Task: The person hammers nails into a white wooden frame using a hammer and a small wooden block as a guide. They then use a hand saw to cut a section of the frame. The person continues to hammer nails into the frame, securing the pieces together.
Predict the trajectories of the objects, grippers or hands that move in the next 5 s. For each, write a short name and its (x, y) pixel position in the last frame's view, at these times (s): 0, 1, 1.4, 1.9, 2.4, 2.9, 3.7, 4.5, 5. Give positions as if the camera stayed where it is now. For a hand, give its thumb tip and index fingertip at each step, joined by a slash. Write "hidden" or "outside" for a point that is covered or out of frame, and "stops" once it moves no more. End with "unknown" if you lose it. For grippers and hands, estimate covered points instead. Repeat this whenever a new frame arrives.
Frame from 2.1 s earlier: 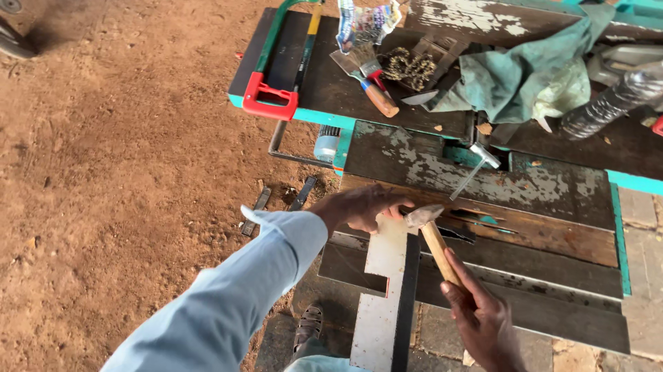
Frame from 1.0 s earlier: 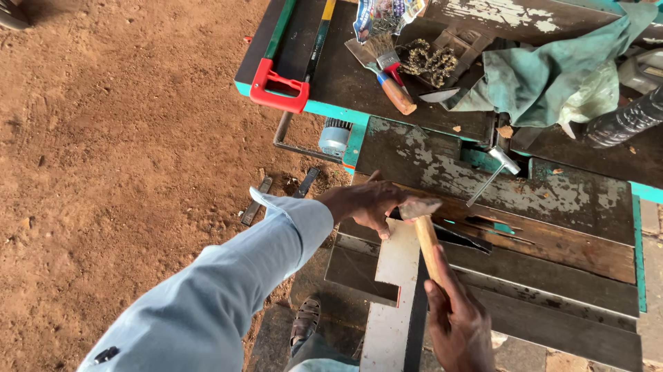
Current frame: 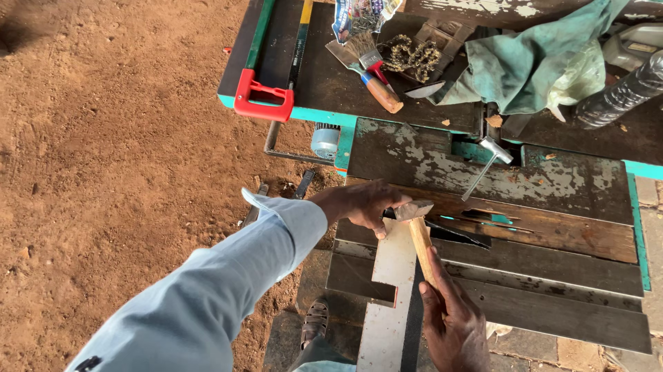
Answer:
hammer with wooden handle: (424, 248) (427, 247) (422, 252) (425, 239) (420, 240) (422, 242) (462, 248) (546, 270) (549, 268)
left hand: (380, 239)/(409, 200) (377, 242)/(412, 205) (379, 241)/(412, 200) (379, 231)/(411, 197) (383, 235)/(405, 208) (381, 231)/(411, 202) (392, 234)/(414, 197) (415, 230)/(412, 213) (399, 216)/(393, 198)
right hand: (423, 288)/(432, 253) (424, 285)/(432, 255) (418, 288)/(427, 254) (425, 282)/(437, 245) (424, 281)/(431, 244) (422, 278)/(430, 240) (458, 281)/(480, 245) (537, 292)/(562, 271) (540, 285)/(565, 267)

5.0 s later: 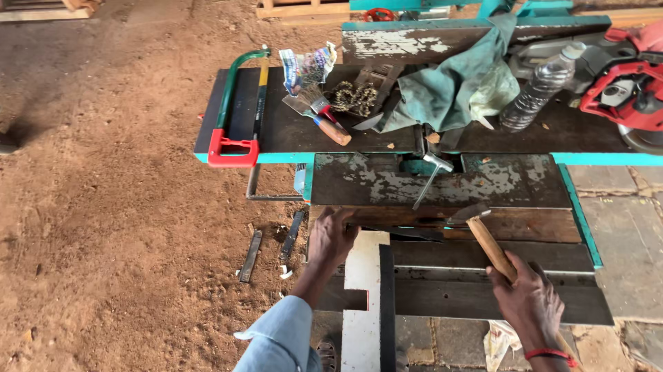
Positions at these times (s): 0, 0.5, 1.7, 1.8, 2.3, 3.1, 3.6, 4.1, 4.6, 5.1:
hammer with wooden handle: (494, 253) (502, 281) (502, 281) (502, 281) (502, 281) (502, 281) (502, 281) (502, 281) (499, 275) (463, 231)
white notched wooden frame with black edge strips: (371, 289) (371, 286) (370, 288) (374, 287) (399, 287) (392, 282) (384, 287) (377, 287) stops
left hand: (359, 226)/(353, 212) (359, 230)/(348, 221) (357, 233)/(355, 222) (358, 233)/(356, 222) (344, 228)/(344, 212) (356, 227)/(359, 218) (369, 236)/(362, 221) (359, 239)/(357, 226) (362, 241)/(365, 220) (360, 248)/(363, 219)
right hand: (489, 270)/(507, 251) (445, 246)/(453, 231) (361, 261)/(384, 272) (363, 258)/(385, 264) (399, 250)/(409, 240) (393, 250)/(422, 272) (382, 253)/(412, 253) (382, 231)/(389, 226) (439, 230)/(452, 213) (464, 246)/(465, 250)

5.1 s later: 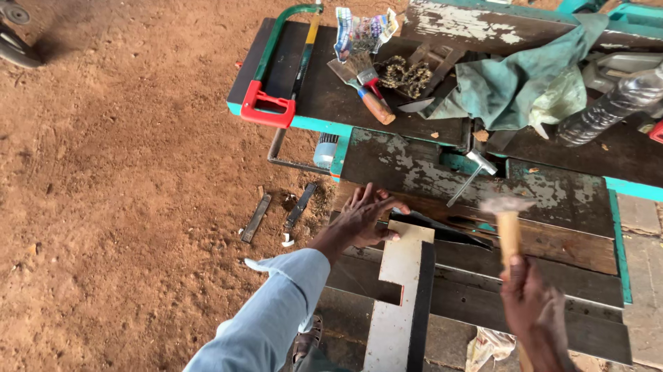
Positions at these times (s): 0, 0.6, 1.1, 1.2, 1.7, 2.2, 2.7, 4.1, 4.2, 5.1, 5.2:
hammer with wooden handle: (510, 243) (421, 242) (424, 242) (429, 241) (464, 253) (477, 226) (526, 200) (464, 260) (463, 258) (471, 248) (474, 255)
left hand: (397, 240)/(405, 210) (398, 245)/(404, 203) (398, 244)/(404, 204) (399, 244)/(405, 206) (411, 231)/(400, 220) (399, 220)/(404, 213) (399, 219)/(401, 215) (417, 232)/(403, 221) stops
right hand: (513, 261)/(510, 263) (432, 266)/(427, 234) (436, 266)/(431, 242) (436, 258)/(435, 230) (468, 277)/(470, 246) (490, 231)/(433, 223) (480, 216)/(426, 211) (463, 288)/(471, 253) (463, 288)/(469, 253) (470, 283)/(478, 247) (467, 286)/(475, 250)

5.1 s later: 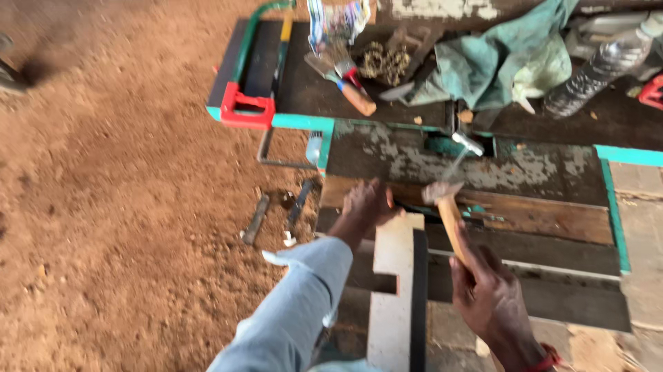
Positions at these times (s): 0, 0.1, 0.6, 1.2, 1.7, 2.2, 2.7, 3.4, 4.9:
hammer with wooden handle: (454, 230) (458, 239) (455, 231) (438, 238) (431, 251) (438, 269) (602, 283) (593, 293) (593, 293)
white notched wooden frame with black edge strips: (401, 275) (403, 280) (399, 277) (398, 277) (399, 279) (398, 278) (409, 303) (399, 287) (382, 284)
left hand: (405, 218)/(388, 208) (406, 218)/(388, 206) (405, 217)/(389, 206) (404, 215)/(389, 205) (404, 215)/(388, 202) (403, 214)/(388, 200) (439, 264)/(395, 208) (426, 255)/(385, 206) (392, 225)/(380, 212)
right hand: (457, 266)/(462, 230) (455, 269)/(460, 232) (452, 267)/(462, 229) (448, 269)/(454, 235) (446, 271)/(448, 233) (450, 277)/(448, 240) (552, 280)/(559, 237) (510, 245)/(521, 214) (417, 226)/(418, 223)

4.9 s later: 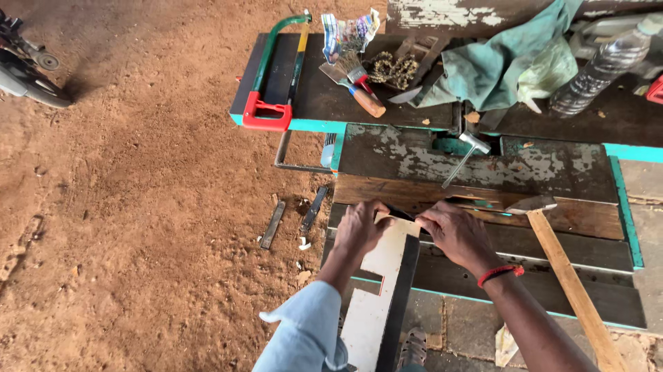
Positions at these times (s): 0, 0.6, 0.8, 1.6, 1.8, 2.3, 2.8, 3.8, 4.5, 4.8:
hammer with wooden handle: (568, 279) (568, 279) (568, 279) (568, 279) (568, 279) (568, 279) (568, 279) (446, 234) (427, 239) (429, 236)
left hand: (398, 221)/(387, 210) (395, 225)/(371, 210) (392, 226)/(374, 216) (385, 236)/(368, 203) (387, 233)/(367, 206) (393, 226)/(371, 202) (395, 236)/(404, 216) (393, 233)/(389, 196) (397, 223)/(396, 193) (393, 231)/(396, 195)
right hand: (421, 222)/(423, 220) (410, 224)/(423, 223) (409, 229)/(421, 226) (398, 240)/(421, 234) (395, 235)/(420, 228) (408, 222)/(427, 225) (411, 221)/(425, 226) (469, 272)/(469, 242) (441, 263)/(432, 234) (440, 261)/(434, 228)

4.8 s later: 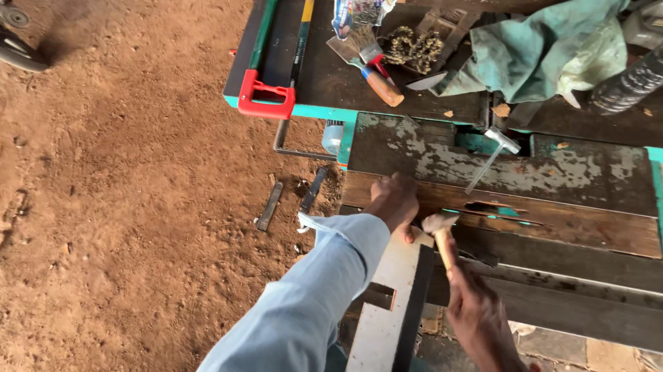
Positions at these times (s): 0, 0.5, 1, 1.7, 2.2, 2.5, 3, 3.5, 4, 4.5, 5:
hammer with wooden handle: (448, 251) (443, 249) (439, 222) (426, 223) (477, 215) (579, 216) (557, 220) (557, 220) hidden hidden hidden
white notched wooden frame with black edge strips: (400, 290) (400, 284) (401, 280) (399, 283) (401, 277) (403, 283) (407, 270) (372, 185) (294, 28) (301, 41) (313, 46)
left hand: (404, 236)/(407, 193) (389, 230)/(389, 197) (388, 225)/(371, 197) (389, 227)/(370, 188) (389, 225)/(386, 181) (413, 227)/(399, 194) (397, 193)/(393, 199) (369, 145)/(363, 131) outside outside outside
right hand: (457, 277)/(453, 241) (449, 278)/(448, 240) (448, 259)/(442, 219) (427, 259)/(422, 219) (491, 253)/(500, 226) (578, 240)/(599, 218) (465, 217)/(447, 185) (430, 126)/(417, 97) (369, 17)/(337, 18) (326, 70)/(336, 57) (338, 73)/(341, 66)

